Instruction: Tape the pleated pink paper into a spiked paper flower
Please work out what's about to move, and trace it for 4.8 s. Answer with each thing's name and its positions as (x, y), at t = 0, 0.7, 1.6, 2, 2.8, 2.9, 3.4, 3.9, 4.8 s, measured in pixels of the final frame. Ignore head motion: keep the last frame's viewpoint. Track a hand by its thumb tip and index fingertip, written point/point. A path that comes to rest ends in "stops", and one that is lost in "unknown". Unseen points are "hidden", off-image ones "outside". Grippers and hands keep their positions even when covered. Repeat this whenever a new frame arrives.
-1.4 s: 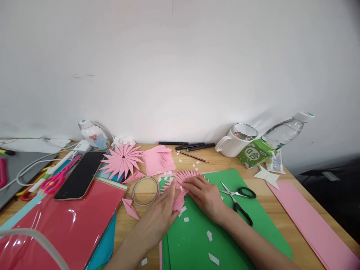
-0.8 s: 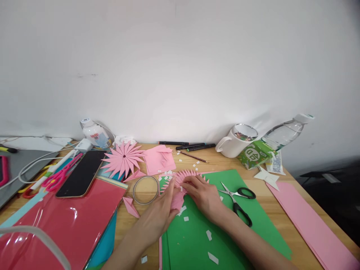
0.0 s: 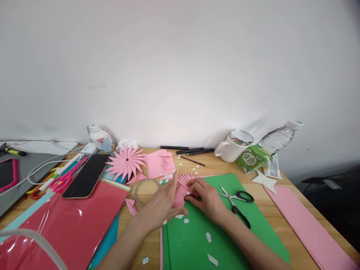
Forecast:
left hand: (186, 213)/(179, 170) (174, 181)/(172, 167) (181, 189)/(188, 181) (183, 204)/(190, 201) (178, 186)/(174, 193) (179, 186)/(175, 193) (181, 187)/(175, 193) (180, 185)/(176, 193) (180, 185)/(178, 190)
right hand: (187, 195)/(190, 196) (183, 203)/(185, 189) (191, 192)/(193, 201) (191, 197)/(192, 207) (189, 196)/(185, 189) (189, 195)/(185, 189) (190, 193)/(184, 190) (190, 193)/(184, 190) (190, 191)/(182, 188)

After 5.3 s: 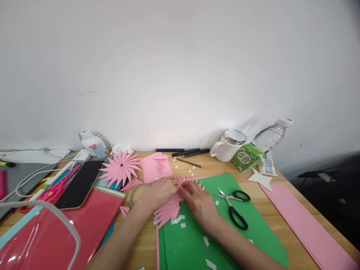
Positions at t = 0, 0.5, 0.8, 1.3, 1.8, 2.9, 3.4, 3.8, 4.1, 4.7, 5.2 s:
right hand: (186, 195)/(179, 192) (188, 194)/(180, 190) (187, 194)/(181, 193) (184, 196)/(181, 197) stops

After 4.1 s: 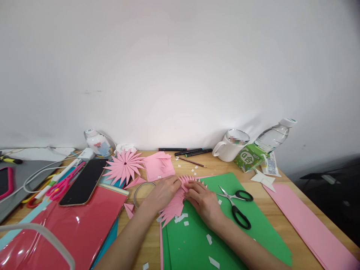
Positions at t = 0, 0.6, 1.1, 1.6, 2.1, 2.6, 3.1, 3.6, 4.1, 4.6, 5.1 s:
left hand: (177, 186)/(179, 191) (179, 187)/(185, 184) (174, 183)/(175, 172) (165, 198)/(170, 198) (177, 213)/(183, 196) (175, 213)/(187, 197) (175, 214)/(182, 189) (185, 226)/(183, 190) (182, 214)/(184, 191) (186, 215)/(185, 195) (187, 209)/(185, 191)
right hand: (187, 194)/(185, 198) (187, 194)/(185, 197) (187, 194)/(186, 198) (187, 194)/(184, 191) (187, 195)/(182, 190) (187, 195)/(181, 192) (187, 195)/(182, 193) (191, 199)/(184, 189) (193, 194)/(186, 184) (190, 195)/(185, 187) (189, 195)/(185, 187)

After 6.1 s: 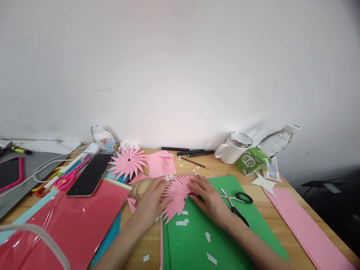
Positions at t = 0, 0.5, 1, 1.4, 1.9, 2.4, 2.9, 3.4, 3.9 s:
white tape roll: (145, 191) (156, 175) (177, 177) (170, 182) (169, 183) (169, 190) (168, 192) (172, 197) (173, 200)
black-handled scissors: (235, 203) (235, 203) (235, 203) (232, 204) (236, 206) (225, 204) (198, 199) (197, 196) (200, 196)
left hand: (170, 199)/(172, 187) (157, 188)/(157, 192) (180, 190)/(168, 166) (176, 194)/(163, 167) (175, 190)/(167, 169) (174, 191)/(170, 180) (171, 193)/(173, 176) (176, 200)/(179, 183) (173, 216)/(180, 184)
right hand: (192, 194)/(187, 186) (185, 184)/(178, 175) (177, 185)/(179, 164) (233, 207)/(228, 190) (243, 214)/(236, 201) (225, 213)/(212, 194) (192, 208)/(189, 190) (196, 204)/(193, 202) (202, 196)/(195, 189)

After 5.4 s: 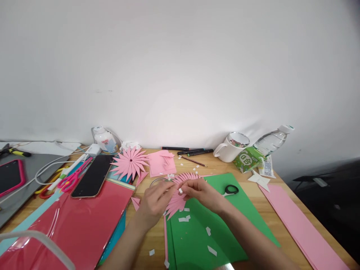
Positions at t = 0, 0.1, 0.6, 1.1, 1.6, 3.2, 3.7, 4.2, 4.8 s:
left hand: (171, 193)/(181, 188) (173, 198)/(183, 194) (172, 195)/(177, 199) (173, 182)/(177, 185) (178, 180)/(179, 187) (181, 183)/(183, 187) stops
right hand: (180, 188)/(181, 197) (179, 188)/(180, 198) (186, 187)/(182, 192) (194, 191)/(187, 187) (194, 191)/(186, 187) (197, 192)/(187, 182) (194, 192)/(185, 189) stops

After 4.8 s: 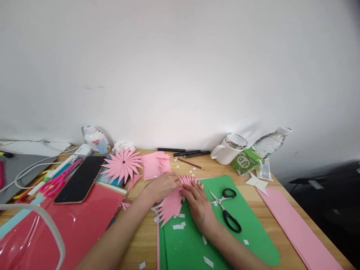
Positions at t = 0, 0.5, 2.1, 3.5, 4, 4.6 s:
left hand: (174, 187)/(176, 189) (175, 186)/(177, 187) (175, 184)/(178, 187) (176, 183)/(177, 190) (174, 203)/(177, 210) (186, 220)/(183, 196)

